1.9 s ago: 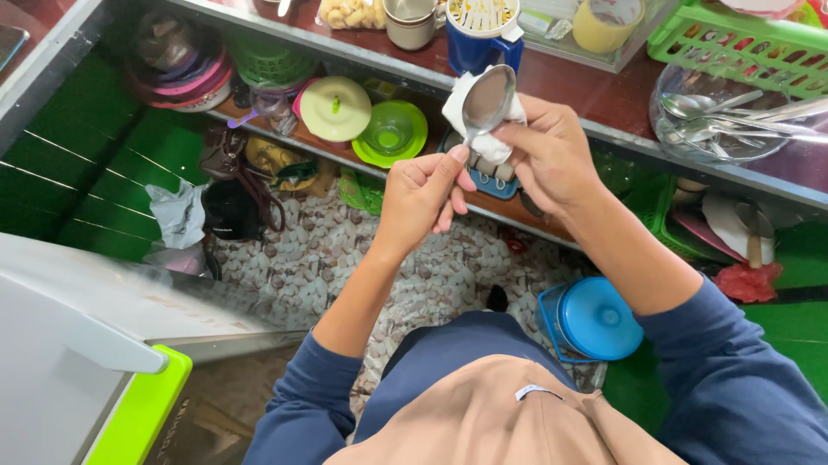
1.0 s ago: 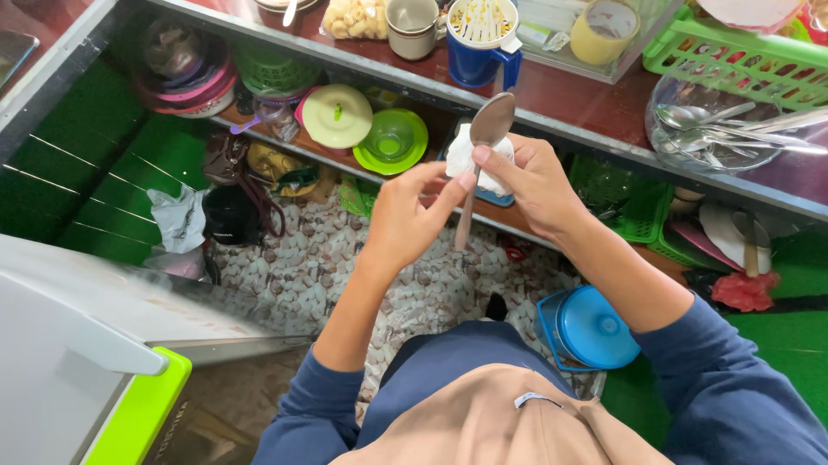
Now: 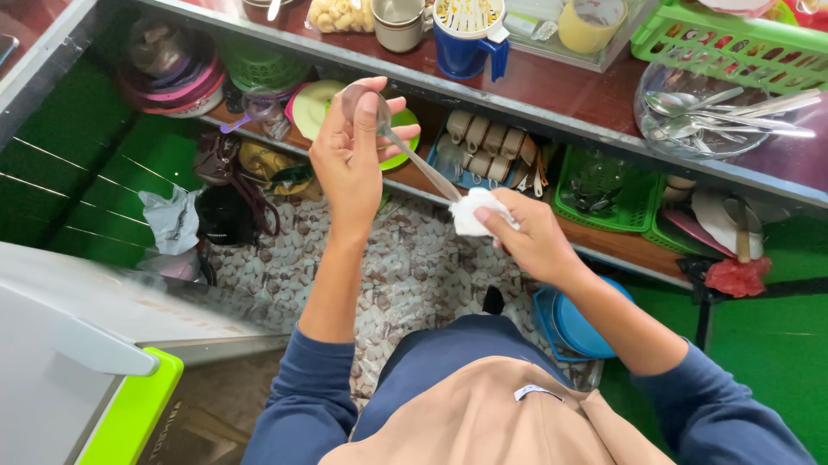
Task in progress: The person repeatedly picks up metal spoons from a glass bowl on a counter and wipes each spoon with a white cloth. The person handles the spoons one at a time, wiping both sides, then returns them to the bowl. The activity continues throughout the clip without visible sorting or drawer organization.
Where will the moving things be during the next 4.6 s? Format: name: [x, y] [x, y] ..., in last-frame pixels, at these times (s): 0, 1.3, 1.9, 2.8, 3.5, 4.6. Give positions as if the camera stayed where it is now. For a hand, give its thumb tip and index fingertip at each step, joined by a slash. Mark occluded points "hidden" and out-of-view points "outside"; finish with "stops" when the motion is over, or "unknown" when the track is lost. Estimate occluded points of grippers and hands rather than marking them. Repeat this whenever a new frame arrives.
metal spoon: [406, 151] [450, 177] [438, 174] [485, 242] [484, 243] [508, 262]
white wiping cloth: [477, 212] [472, 202] [489, 224] [494, 237] [490, 240] [551, 249]
left hand: [371, 100]/[381, 83] [422, 132]/[443, 126] [405, 129]/[426, 122] [480, 257]/[500, 215] [470, 256]/[486, 249] [499, 271]/[505, 269]
right hand: [484, 215]/[476, 215] [477, 217]/[461, 207] [499, 242]/[483, 230] [512, 248]/[492, 243] [506, 245]/[484, 238] [529, 244]/[533, 239]

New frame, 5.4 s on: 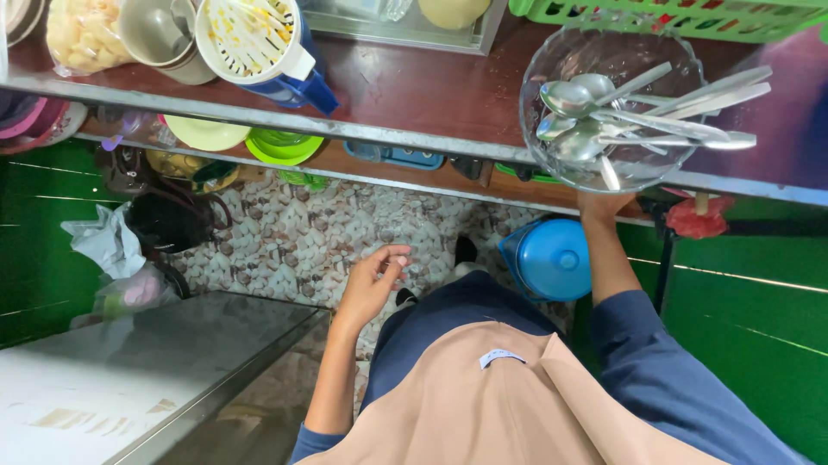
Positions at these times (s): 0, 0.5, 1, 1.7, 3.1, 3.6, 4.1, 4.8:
white wiping cloth: hidden hidden [540, 202] [575, 210] [456, 169] [235, 194] [138, 364] [161, 360]
metal spoon: hidden hidden hidden hidden [303, 213] [215, 241] [190, 345] [211, 353]
left hand: [401, 263]/[409, 251] [422, 250]/[429, 238] [563, 149]/[582, 139] [579, 94]/[578, 95] [312, 225]/[306, 202] [220, 257]/[201, 216] [210, 328]/[206, 296] [233, 344]/[224, 307]
right hand: [600, 172]/[609, 178] [561, 181]/[572, 185] [540, 206]/[552, 208] [570, 214]/[571, 203] [463, 182]/[451, 158] [245, 190]/[204, 189] [155, 371]/[136, 360] [180, 369]/[156, 360]

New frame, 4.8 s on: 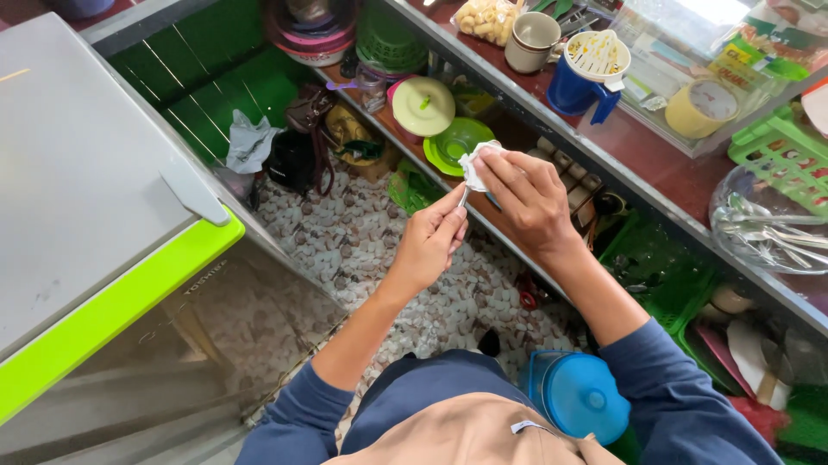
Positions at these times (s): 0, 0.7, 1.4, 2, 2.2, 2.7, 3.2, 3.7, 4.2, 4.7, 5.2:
white wiping cloth: [479, 165] [518, 129] [490, 186] [500, 189] [504, 177] [497, 175] [516, 169] [511, 181] [556, 157] [511, 167] [524, 153]
metal spoon: [464, 196] [479, 190] [489, 181] [500, 187] [520, 191] [497, 182] [495, 192] [491, 197] [472, 186] [495, 198] [494, 196]
left hand: [458, 209]/[472, 186] [472, 201]/[485, 189] [478, 190]/[482, 213] [493, 199]/[489, 222] [474, 190]/[483, 176] [467, 203]/[478, 198] [466, 214]/[475, 210] [469, 219]/[476, 220] [464, 215]/[467, 214] [465, 224]/[481, 229] [465, 217]/[479, 223]
right hand: [478, 180]/[474, 163] [526, 152]/[518, 134] [495, 193]/[492, 182] [498, 182]/[493, 197] [507, 173]/[503, 179] [495, 187]/[493, 165] [525, 178]/[508, 161] [505, 191]/[504, 180] [578, 168]/[554, 149] [525, 179]/[502, 164] [542, 163]/[518, 149]

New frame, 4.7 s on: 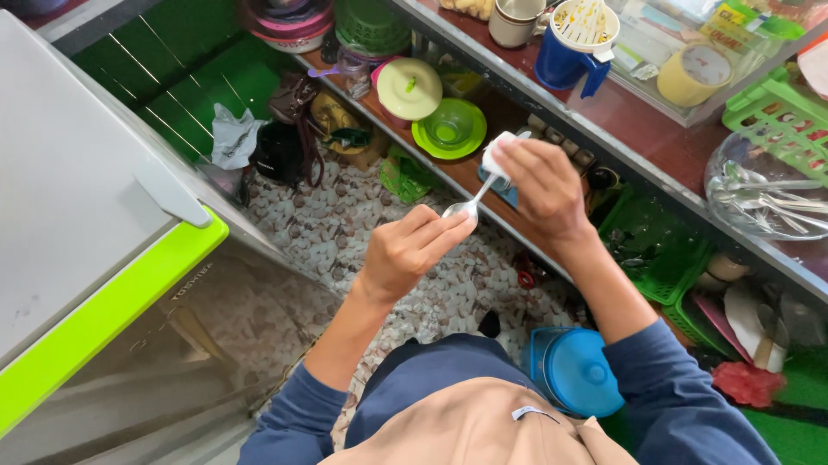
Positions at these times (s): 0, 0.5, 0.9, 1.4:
white wiping cloth: [499, 154] [512, 138] [512, 135] [541, 146]
right hand: [514, 166]/[491, 151] [531, 147]/[506, 134] [534, 140]/[507, 132] [541, 151]/[539, 132]

